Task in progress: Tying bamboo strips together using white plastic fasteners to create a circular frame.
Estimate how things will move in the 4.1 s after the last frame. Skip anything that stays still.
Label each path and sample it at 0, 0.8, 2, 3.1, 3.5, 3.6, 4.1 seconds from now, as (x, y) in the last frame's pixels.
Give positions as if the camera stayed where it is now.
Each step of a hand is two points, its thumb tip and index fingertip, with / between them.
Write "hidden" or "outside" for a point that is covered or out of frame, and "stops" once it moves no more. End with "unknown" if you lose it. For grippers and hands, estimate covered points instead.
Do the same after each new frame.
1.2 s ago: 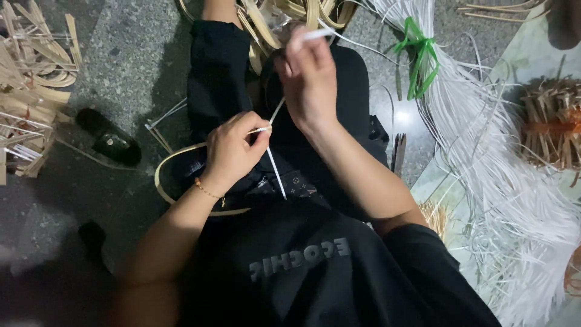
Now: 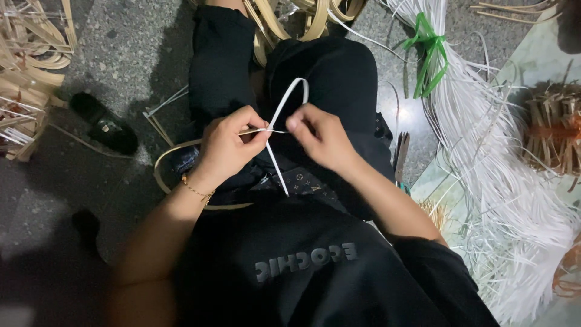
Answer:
bent bamboo strip: (158, 165) (155, 167) (148, 176) (230, 113) (376, 90) (396, 62) (393, 57)
white plastic tie strip: (289, 92) (302, 104) (266, 127) (340, 114) (416, 146) (433, 144) (431, 142)
green-handled scissors: (400, 168) (400, 168) (400, 168) (400, 168) (402, 183) (400, 188) (404, 214)
left hand: (270, 131)/(262, 127) (266, 128)/(257, 127) (245, 166)/(257, 153) (273, 150)/(279, 147) (373, 121)/(396, 116) (388, 128)/(409, 126) (383, 155)/(400, 147)
right hand: (288, 123)/(291, 121) (283, 124)/(281, 152) (302, 85)/(298, 80) (389, 85)/(379, 84) (372, 207)/(386, 184) (370, 208)/(382, 184) (375, 227)/(365, 212)

